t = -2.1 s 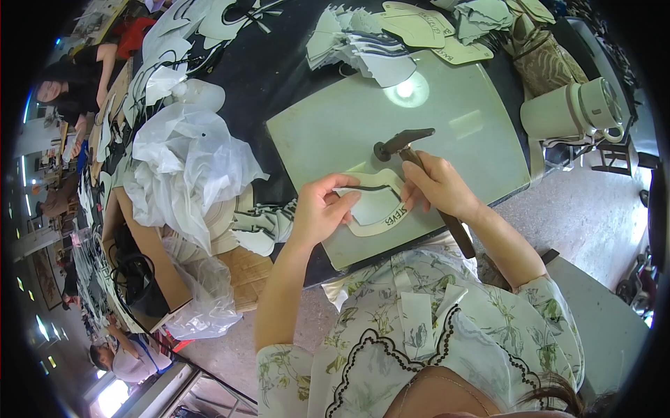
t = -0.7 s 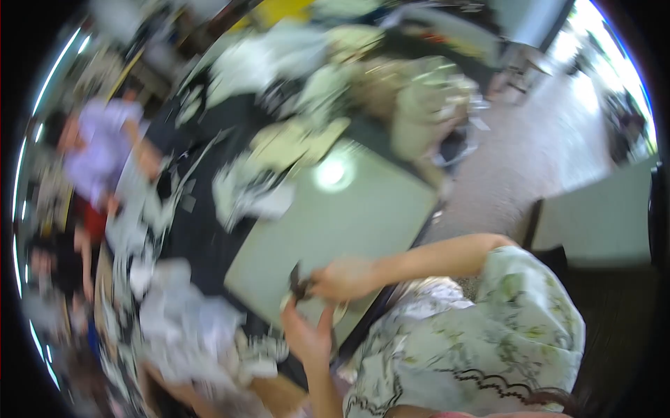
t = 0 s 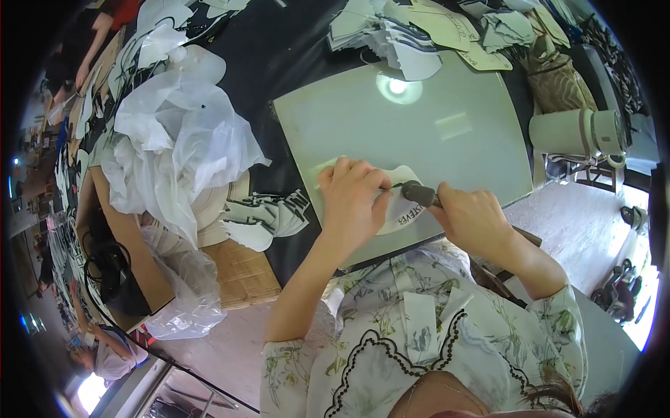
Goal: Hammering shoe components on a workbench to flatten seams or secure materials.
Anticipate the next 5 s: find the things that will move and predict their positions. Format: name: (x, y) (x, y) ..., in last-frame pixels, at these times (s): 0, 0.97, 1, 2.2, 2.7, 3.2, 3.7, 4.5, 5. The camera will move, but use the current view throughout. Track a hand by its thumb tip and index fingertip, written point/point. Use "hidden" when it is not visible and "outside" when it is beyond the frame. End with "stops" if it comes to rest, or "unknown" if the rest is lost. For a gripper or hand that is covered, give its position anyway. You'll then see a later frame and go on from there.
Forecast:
hammer with wooden handle: (431, 199) (429, 190) (431, 192) (424, 191) (419, 193) (416, 194) (407, 191) (412, 184) (398, 188)
left hand: (385, 197)/(383, 185) (379, 208)/(393, 196) (378, 208)/(392, 195) (363, 201)/(377, 190) (362, 205)/(372, 190) (366, 207)/(372, 190) (375, 217)/(368, 196) (371, 219)/(362, 190) (369, 219)/(357, 189)
right hand: (430, 210)/(450, 205) (432, 198)/(454, 193) (431, 200)/(452, 195) (422, 201)/(444, 193) (419, 205)/(440, 195) (412, 203)/(433, 194) (408, 202)/(429, 193) (403, 196)/(425, 185) (397, 197)/(421, 187)

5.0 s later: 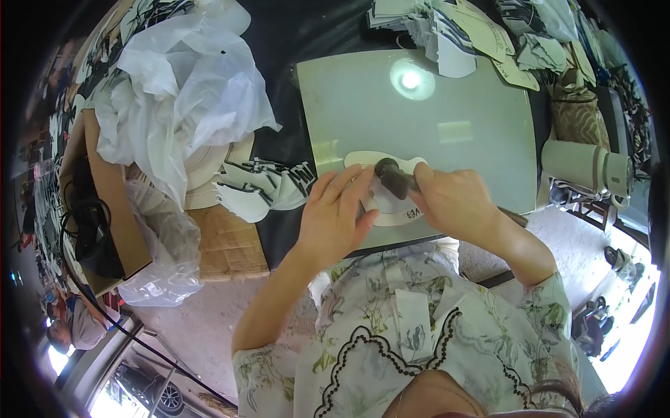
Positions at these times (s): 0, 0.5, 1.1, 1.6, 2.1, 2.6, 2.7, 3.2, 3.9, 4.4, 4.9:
hammer with wooden handle: (409, 182) (412, 173) (398, 171) (444, 159) (440, 180) (425, 164) (425, 163) (437, 196) (440, 158) (443, 146) (435, 144)
white shoe piece with black trim: (386, 198) (388, 193) (388, 194) (394, 193) (396, 189) (390, 189) (391, 189) (394, 189) (249, 202) stops
left hand: (372, 208)/(368, 174) (360, 198)/(367, 179) (361, 196)/(364, 178) (360, 193)/(354, 173) (370, 206)/(376, 198) (379, 201)/(364, 180) (379, 199)/(368, 181) (371, 181)/(367, 179) (242, 198)/(234, 196) (403, 87)/(404, 66) (434, 69)/(435, 56)
right hand: (407, 191)/(432, 185) (409, 185)/(431, 179) (402, 179)/(422, 171) (432, 177)/(448, 171) (441, 189)/(459, 185) (420, 172)/(423, 184) (419, 172)/(422, 183) (439, 199)/(457, 194) (435, 162)/(432, 176) (439, 152)/(439, 171) (434, 152)/(434, 172)

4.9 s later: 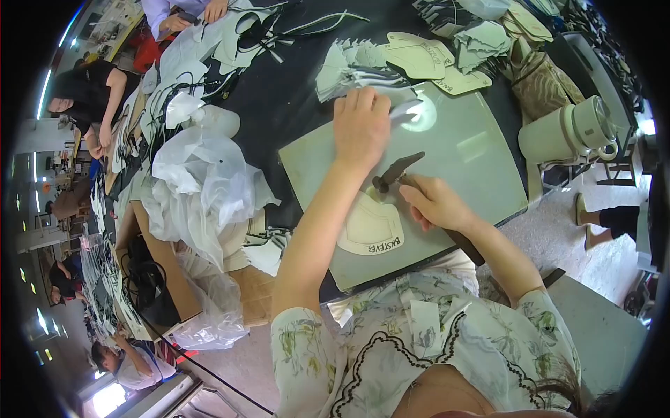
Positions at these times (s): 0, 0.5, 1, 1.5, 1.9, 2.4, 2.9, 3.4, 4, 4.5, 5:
hammer with wooden handle: (404, 181) (401, 184) (393, 181) (393, 191) (387, 197) (395, 186) (386, 203) (376, 205) (389, 203) (401, 211) (403, 201)
cream card template with black lettering: (371, 224) (371, 224) (371, 227) (369, 229) (368, 231) (368, 230) (367, 231) (364, 239) (368, 241) stops
white shoe piece with black trim: (396, 102) (364, 237) (368, 228) (367, 231) (367, 232) (367, 232) (367, 233) (365, 240) (369, 241) (376, 241) (378, 242)
left hand: (386, 115)/(380, 105) (352, 242)/(347, 220) (357, 231)/(354, 199) (361, 232)/(351, 205) (360, 236)/(340, 212) (361, 235)/(348, 212) (364, 238)/(349, 215) (380, 247)/(345, 220) (371, 237)/(359, 223) (369, 234)/(372, 229) (368, 240)/(376, 232)
right hand: (403, 188)/(412, 204) (397, 191)/(398, 202) (390, 189)/(394, 202) (387, 200)/(396, 214) (383, 207)/(395, 215) (389, 194)/(398, 211) (383, 211)/(390, 221) (376, 215)/(385, 220) (388, 214)/(395, 218) (393, 220)/(397, 216) (394, 210)/(395, 209)

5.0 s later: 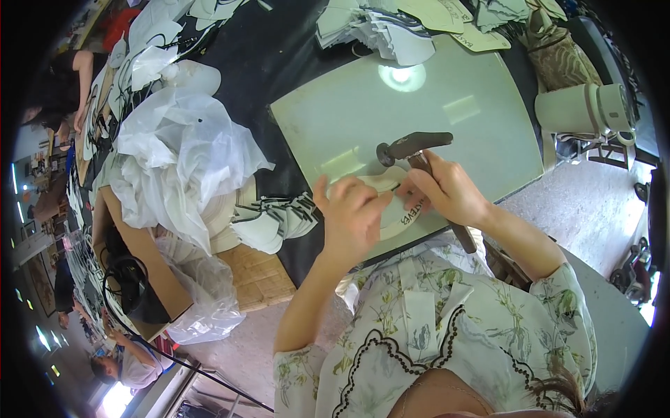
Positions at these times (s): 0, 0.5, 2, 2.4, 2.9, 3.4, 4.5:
hammer with wooden handle: (420, 162) (418, 187) (415, 190) (409, 197) (407, 194) (399, 197) (390, 194)
left hand: (377, 206)/(386, 197) (378, 206)/(389, 196) (364, 210)/(371, 194) (365, 208)/(369, 194) (368, 215)/(368, 197) (373, 219)/(365, 197) (359, 216)/(354, 198)
right hand: (411, 173)/(408, 170) (422, 201)/(443, 190) (417, 201)/(438, 189) (412, 207)/(434, 195) (410, 207)/(432, 196) (403, 205)/(426, 194) (392, 206)/(414, 192)

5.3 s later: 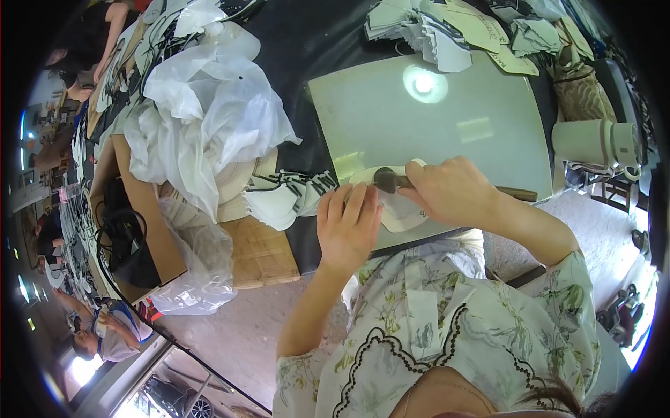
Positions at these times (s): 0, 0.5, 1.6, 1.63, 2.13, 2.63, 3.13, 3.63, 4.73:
hammer with wooden handle: (402, 182) (397, 179) (432, 176) (429, 174) (410, 166) (431, 160) (435, 157) (433, 145) (428, 116)
cream card template with black lettering: (390, 196) (391, 199) (406, 195) (408, 196) (399, 197) (406, 186) stops
white shoe piece with black trim: (394, 204) (395, 207) (401, 199) (403, 200) (396, 201) (398, 199) (407, 212) (265, 213) (273, 206)
white shoe piece with black trim: (452, 56) (452, 56) (452, 56) (452, 56) (452, 56) (452, 56) (452, 56) (452, 56) (385, 178)
left hand: (378, 207)/(372, 192) (380, 204)/(366, 189) (371, 189)/(364, 168) (372, 189)/(365, 168) (367, 190)/(361, 164) (395, 206)/(380, 187) (376, 210)/(372, 206) (277, 201)/(242, 199) (376, 173)/(372, 150)
right hand: (404, 192)/(426, 182) (400, 189)/(421, 177) (424, 191)/(447, 183) (419, 187)/(441, 180) (413, 181)/(428, 177) (429, 166)/(432, 185) (428, 164)/(432, 182) (435, 147)/(435, 166) (425, 121)/(423, 145)

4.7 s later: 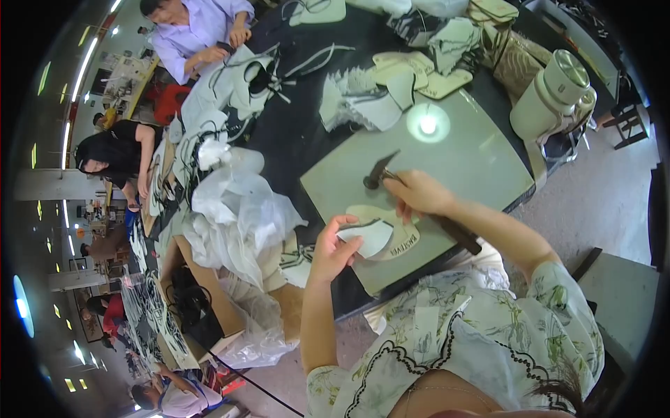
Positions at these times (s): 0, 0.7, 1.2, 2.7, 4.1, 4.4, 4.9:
hammer with wooden handle: (389, 177) (401, 201) (401, 201) (417, 220) (417, 221) (419, 223) (413, 226)
cream card template with black lettering: (383, 232) (383, 232) (383, 236) (380, 245) stops
white shoe piece with black trim: (366, 237) (381, 239) (382, 240) (383, 248) (395, 247) stops
left hand: (361, 236)/(355, 220) (375, 239)/(376, 226) (376, 240)/(377, 228) (382, 250)/(363, 235) (390, 247)/(391, 235) (384, 248)/(388, 237) (382, 251)/(387, 238)
right hand: (387, 183)/(396, 200) (399, 207)/(408, 220) (398, 208)/(409, 221) (416, 232)/(432, 222) (420, 231)/(436, 221) (419, 234)/(437, 224) (414, 233)/(431, 223)

